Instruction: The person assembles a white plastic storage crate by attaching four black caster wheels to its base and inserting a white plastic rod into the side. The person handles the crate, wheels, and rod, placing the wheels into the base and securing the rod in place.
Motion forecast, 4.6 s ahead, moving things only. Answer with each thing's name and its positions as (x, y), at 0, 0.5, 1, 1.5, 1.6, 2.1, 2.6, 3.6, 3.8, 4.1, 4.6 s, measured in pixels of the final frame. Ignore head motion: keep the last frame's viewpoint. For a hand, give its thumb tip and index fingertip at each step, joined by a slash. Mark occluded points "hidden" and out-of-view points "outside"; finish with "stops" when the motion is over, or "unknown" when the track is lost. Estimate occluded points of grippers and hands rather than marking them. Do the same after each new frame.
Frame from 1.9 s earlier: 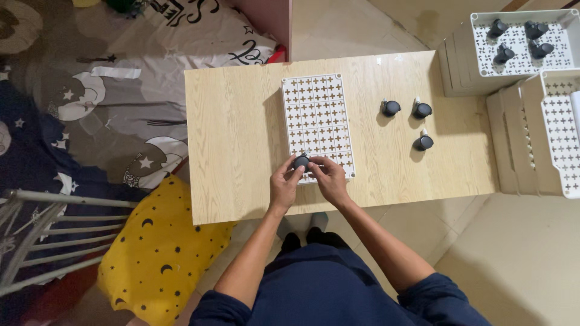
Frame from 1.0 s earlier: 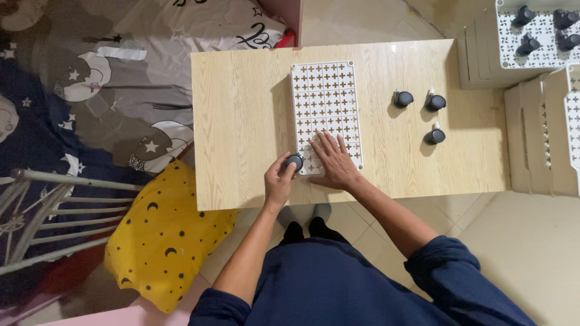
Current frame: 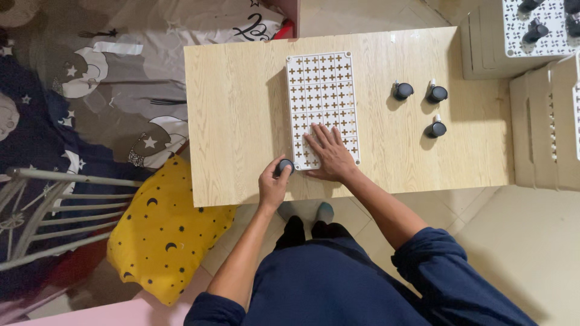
black caster wheel: (285, 167) (290, 169) (296, 164) (294, 163) (294, 163) (297, 168) (294, 166) hidden hidden hidden hidden
left hand: (289, 167)/(286, 157) (296, 168)/(289, 154) (304, 166)/(298, 154) (305, 167)/(298, 156) (305, 169)/(300, 158) (303, 173)/(302, 162) (300, 160)/(291, 165) (302, 163)/(294, 158) (301, 162)/(297, 158) (303, 164)/(298, 159) (305, 170)/(298, 152)

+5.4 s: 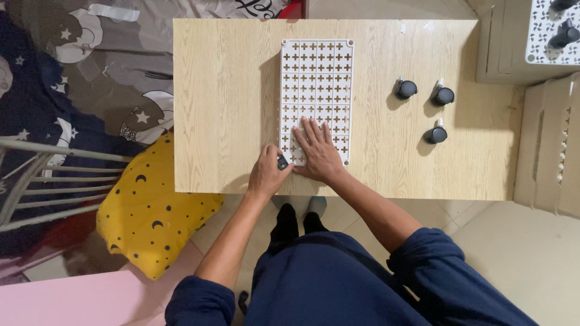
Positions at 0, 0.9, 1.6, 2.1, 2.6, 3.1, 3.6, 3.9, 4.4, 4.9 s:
left hand: (293, 165)/(278, 153) (283, 166)/(280, 140) (296, 170)/(287, 150) (278, 171)/(271, 152) (292, 151)/(275, 125) (289, 161)/(283, 139) (296, 164)/(281, 144) (280, 171)/(271, 154) (290, 154)/(281, 142) (278, 165)/(283, 149)

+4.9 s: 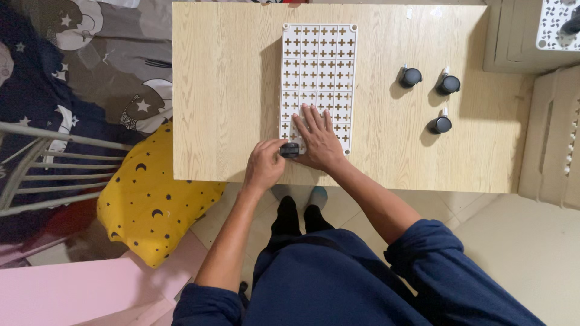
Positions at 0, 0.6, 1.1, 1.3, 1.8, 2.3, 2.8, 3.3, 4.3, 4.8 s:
black caster wheel: (289, 150) (280, 152) (279, 149) (276, 148) (277, 147) (282, 144) (291, 154) (283, 151) hidden hidden
left hand: (280, 153)/(285, 137) (291, 155)/(276, 142) (278, 155)/(275, 126) (284, 147)/(266, 126) (288, 150)/(269, 133) (295, 145)/(277, 126) (298, 156)/(291, 143) (294, 151)/(279, 138) (287, 146)/(279, 144) (287, 148)/(281, 144)
right hand: (289, 161)/(297, 115) (290, 160)/(296, 113) (291, 161)/(296, 113) (290, 160)/(295, 113) (288, 159)/(295, 113) (288, 157)/(294, 113) (297, 151)/(292, 111) (290, 159)/(294, 114) stops

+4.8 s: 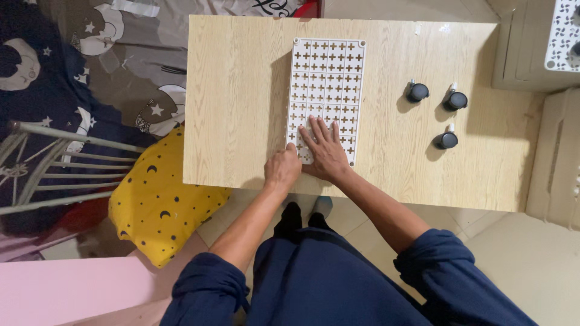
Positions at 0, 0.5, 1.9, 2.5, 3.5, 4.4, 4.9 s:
left hand: (295, 157)/(289, 153) (293, 156)/(289, 154) (291, 162)/(284, 152) (292, 154)/(291, 154) (291, 151)/(287, 151) (295, 167)/(290, 148) (304, 167)/(303, 140)
right hand: (298, 169)/(302, 126) (297, 169)/(301, 126) (302, 171)/(306, 127) (299, 169)/(304, 125) (298, 167)/(305, 124) (298, 171)/(306, 127) (306, 176)/(316, 132)

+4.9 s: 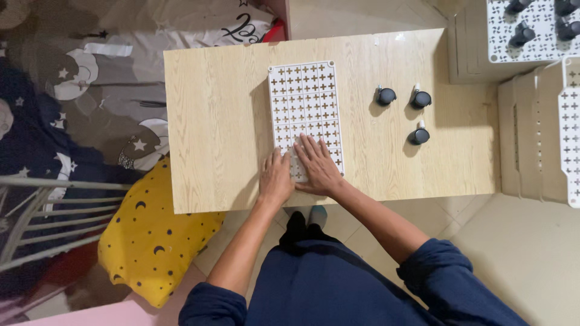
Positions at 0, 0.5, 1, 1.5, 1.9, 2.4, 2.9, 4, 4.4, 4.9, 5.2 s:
black caster wheel: (386, 96) (386, 96) (386, 96) (386, 96) (387, 88) (384, 87) (325, 98) (253, 77) (254, 74) (264, 68) (266, 68)
left hand: (291, 177)/(286, 152) (293, 172)/(289, 140) (350, 144)/(344, 124) (385, 104)/(381, 92) (385, 92)/(380, 88) (389, 87)/(378, 80) (331, 97)/(320, 89) (258, 75)/(249, 64) (259, 70)/(250, 58) (267, 68)/(262, 52) (271, 59)/(261, 59)
right hand: (295, 186)/(298, 143) (317, 165)/(332, 136) (371, 138)/(388, 117) (403, 103)/(415, 85) (400, 89)/(404, 78) (400, 90)/(398, 85) (338, 97)/(334, 94) (270, 84)/(274, 65) (268, 80)/(279, 57) stops

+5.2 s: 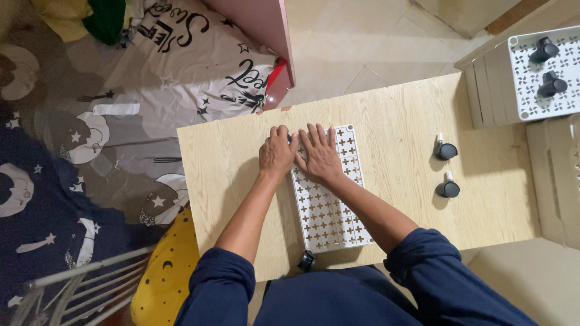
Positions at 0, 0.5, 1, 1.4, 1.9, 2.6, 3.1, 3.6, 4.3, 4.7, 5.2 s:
black caster wheel: (290, 139) (291, 138) (292, 136) (288, 136) (287, 137) (276, 138) (279, 135) (281, 136) (284, 137) (289, 136) (296, 135)
left hand: (296, 134)/(285, 134) (295, 134)/(285, 132) (295, 133)/(285, 130) (292, 133)/(283, 131) (291, 134)/(282, 131) (287, 135)/(282, 133) (281, 134)/(274, 122) (294, 123)/(287, 124) (278, 125)/(277, 133) (292, 122)/(286, 123) (302, 136)/(301, 126)

